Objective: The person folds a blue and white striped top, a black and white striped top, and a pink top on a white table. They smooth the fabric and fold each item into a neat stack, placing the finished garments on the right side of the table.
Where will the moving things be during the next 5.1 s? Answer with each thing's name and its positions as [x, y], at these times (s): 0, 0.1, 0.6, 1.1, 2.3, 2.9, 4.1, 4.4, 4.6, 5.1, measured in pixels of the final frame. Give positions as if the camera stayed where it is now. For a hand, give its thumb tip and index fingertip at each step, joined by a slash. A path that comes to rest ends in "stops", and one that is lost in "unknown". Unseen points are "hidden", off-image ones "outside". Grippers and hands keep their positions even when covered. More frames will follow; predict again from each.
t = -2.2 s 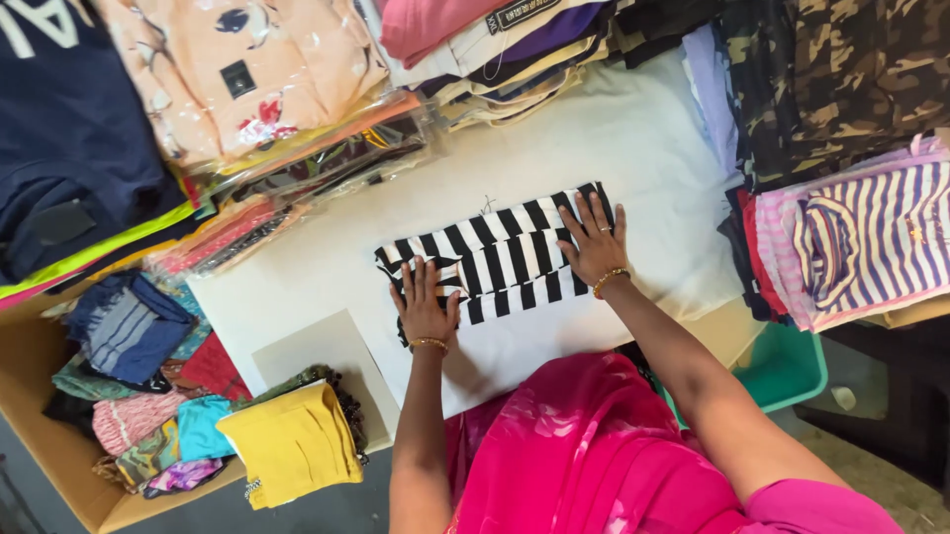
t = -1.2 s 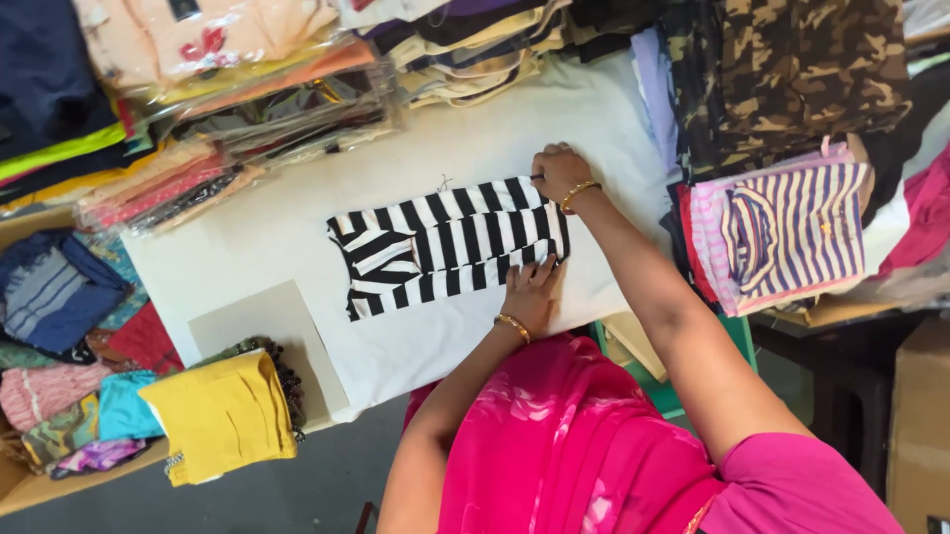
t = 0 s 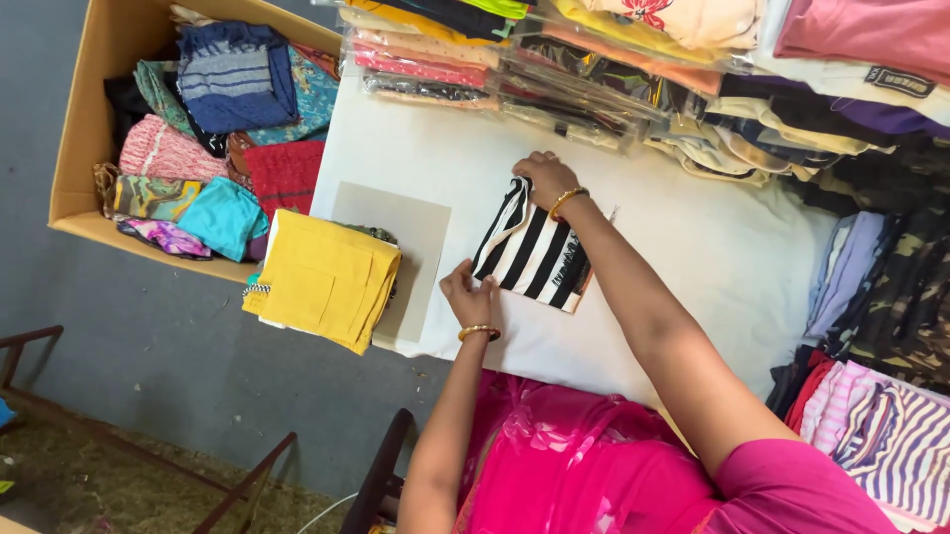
black and white striped top: [531, 249] [535, 252] [585, 232] [621, 266] [618, 259] [617, 265] [902, 500] outside outside outside
left hand: [493, 278]/[472, 260] [497, 277]/[469, 259] [532, 249]/[527, 237] [552, 312]/[575, 305] [560, 269]/[552, 252] [571, 286]/[564, 243] [892, 437]/[923, 445] [941, 491]/outside outside [919, 486]/outside
right hand: [528, 191]/[516, 175] [526, 202]/[511, 180] [643, 215]/[633, 203] [657, 340]/[649, 336] [641, 302]/[658, 291] [632, 306]/[658, 296] [801, 501]/[807, 507] [829, 524]/[836, 530] outside [847, 520]/outside

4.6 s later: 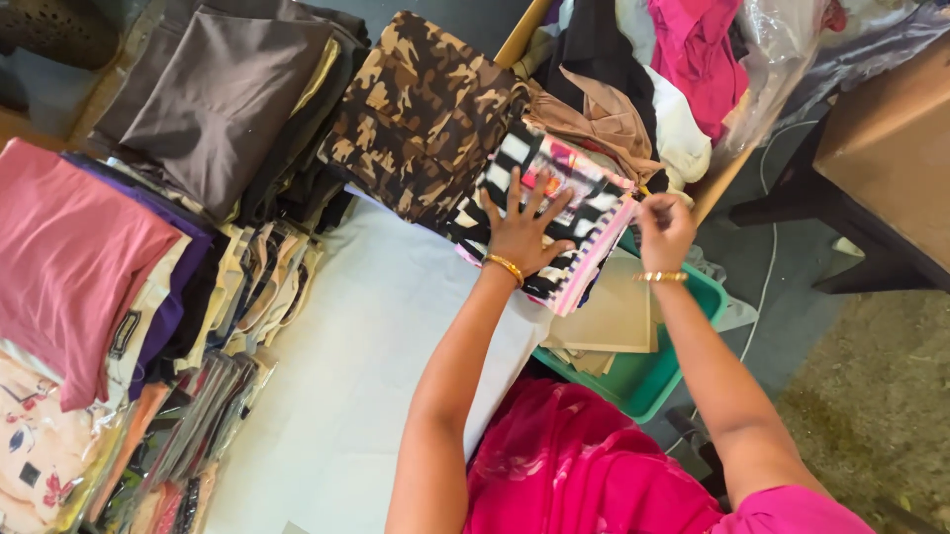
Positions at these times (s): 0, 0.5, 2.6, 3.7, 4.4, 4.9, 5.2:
black and white striped top: [546, 205] [500, 162] stops
pink strappy top: [698, 56] [698, 56] [288, 241] [388, 322] stops
left hand: [574, 244]/[568, 189] [516, 232]/[512, 189] outside [380, 453]/[340, 445] [392, 431]/[348, 436] [366, 461]/[355, 469] [372, 458]/[362, 469]
right hand: [640, 203]/[648, 204] [659, 133]/[691, 114] [185, 91]/[165, 70] [411, 323]/[383, 296] [360, 288]/[360, 285] [345, 304]/[348, 299] [360, 285]/[362, 283]

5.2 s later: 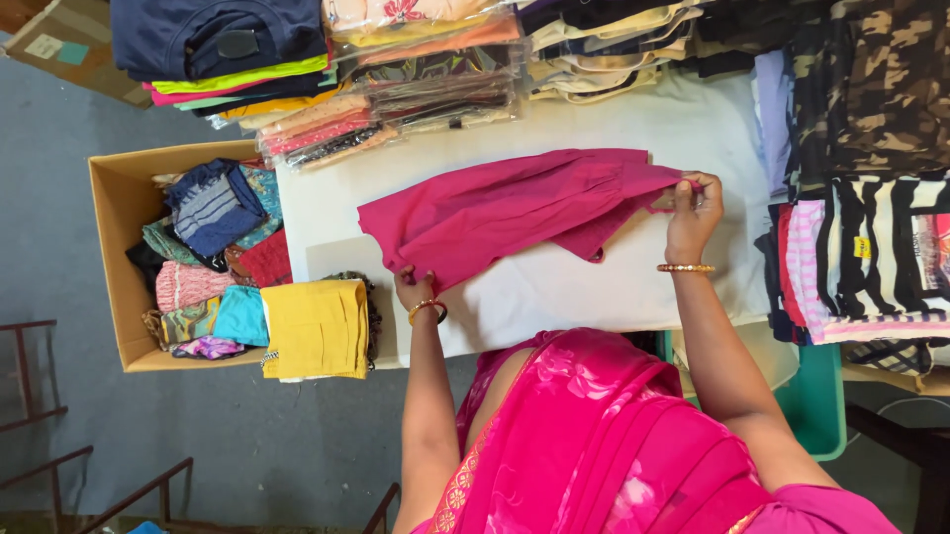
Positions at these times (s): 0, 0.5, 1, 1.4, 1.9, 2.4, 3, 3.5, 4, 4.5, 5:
pink strappy top: [512, 209] [509, 211] [511, 213] [517, 217] [530, 155] [549, 139] [550, 205] [550, 185] [555, 185] [561, 213] [578, 211]
left hand: [431, 269]/[413, 265] [438, 288]/[427, 285] [443, 278]/[428, 287] [325, 261]/[333, 240] [286, 145]/[288, 125] [329, 228]/[330, 212] [398, 280]/[408, 283] [460, 274]/[458, 239] [441, 274]/[465, 236] [434, 308]/[467, 282] [567, 268]/[568, 233]
right hand: [682, 179]/[687, 179] [679, 181]/[684, 180] [675, 184]/[680, 183] [710, 166]/[713, 167] [776, 33]/[776, 35] [791, 102]/[797, 109] [688, 259]/[689, 255] [645, 249]/[642, 223] [645, 271]/[633, 228] [675, 268]/[652, 239] [579, 276]/[574, 249]

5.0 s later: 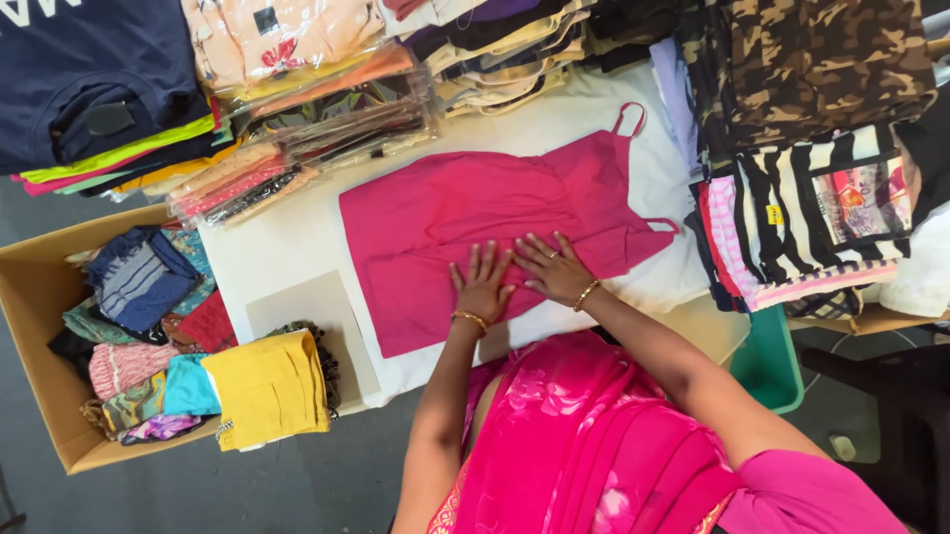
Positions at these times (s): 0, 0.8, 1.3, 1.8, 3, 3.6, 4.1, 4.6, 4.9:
pink strappy top: [493, 231] [493, 231] [511, 225] [510, 257] [504, 277] [506, 282] [502, 272] [497, 242] [484, 225]
left hand: [513, 283]/[507, 248] [400, 212]/[394, 192] [398, 196]/[400, 186] [398, 282]/[405, 282] [394, 291]/[355, 283] [396, 287]/[376, 261] [448, 302]/[428, 277] [375, 203]/[385, 196] [374, 168]/[381, 159]
right hand: [528, 286]/[518, 260] [614, 174]/[606, 153] [619, 152]/[615, 143] [637, 208]/[636, 198] [625, 213]/[626, 193] [629, 224]/[621, 206] [629, 233]/[619, 217] [616, 141]/[614, 133] [602, 148]/[585, 124]

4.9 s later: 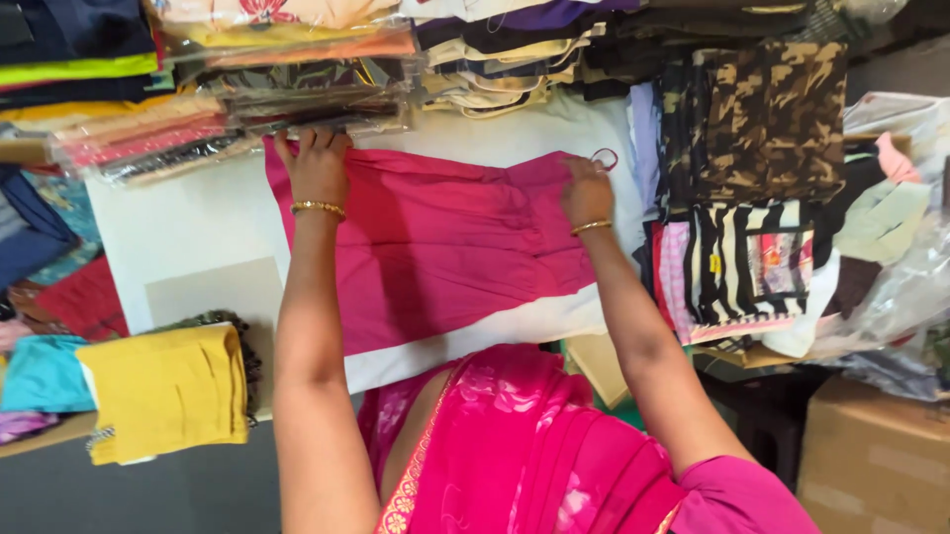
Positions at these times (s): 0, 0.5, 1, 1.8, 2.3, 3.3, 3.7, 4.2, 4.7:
pink strappy top: [445, 240] [449, 241] [450, 265] [454, 270] [454, 265] [454, 265] [446, 266] [424, 253] [423, 246]
left hand: [335, 153]/[345, 145] [331, 166]/[344, 157] [349, 241]/[349, 235] [376, 317]/[377, 298] [426, 256]/[412, 222] [343, 274]/[278, 266] [336, 292]/[314, 284] [280, 285]/[260, 270] [310, 310]/[290, 292]
right hand: [570, 188]/[561, 162] [546, 181]/[543, 168] [581, 208]/[574, 203] [574, 226]/[567, 216] [508, 223]/[512, 186] [542, 210]/[552, 180] [541, 214]/[548, 182] [535, 201]/[538, 179] [531, 286]/[530, 241]

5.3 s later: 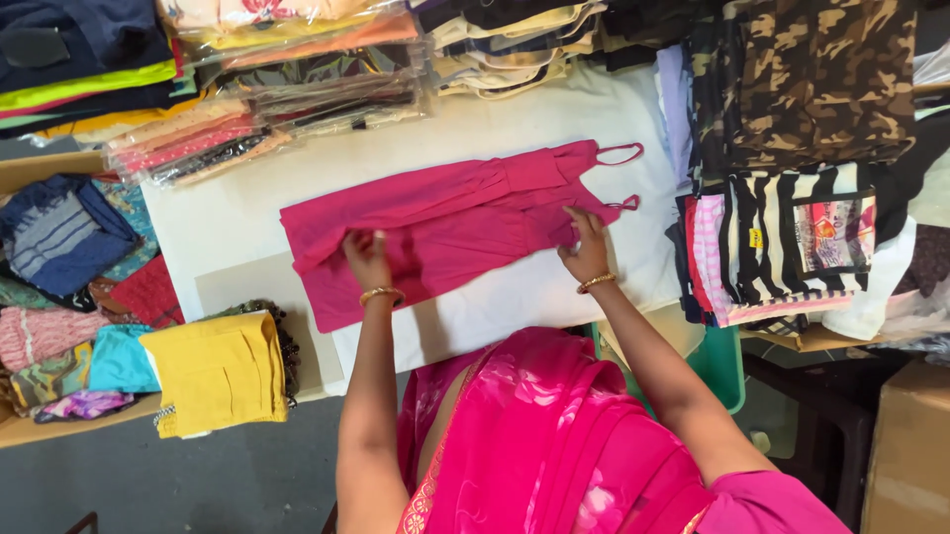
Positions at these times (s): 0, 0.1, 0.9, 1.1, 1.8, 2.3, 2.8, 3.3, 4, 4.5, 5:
pink strappy top: [445, 227] [448, 226] [450, 203] [428, 214] [444, 202] [579, 148] [345, 215] [416, 240] [458, 227] stops
left hand: [379, 231]/[356, 228] [357, 224]/[355, 236] [350, 151]/[306, 148] [504, 180]/[466, 117] [450, 154]/[454, 134] [359, 173]/[346, 171] [129, 254]/[122, 253] [512, 359]/[500, 343] [436, 275]/[430, 254] [419, 310]/[399, 273] [402, 323]/[377, 291]
right hand: [558, 246]/[560, 207] [559, 233]/[569, 198] [561, 142]/[563, 132] [538, 164]/[537, 159] [579, 182]/[582, 191] [701, 129]/[747, 113] [539, 83]/[562, 82] [500, 91]/[504, 87] [552, 235]/[552, 209] [594, 218]/[599, 206] [510, 228]/[507, 193]

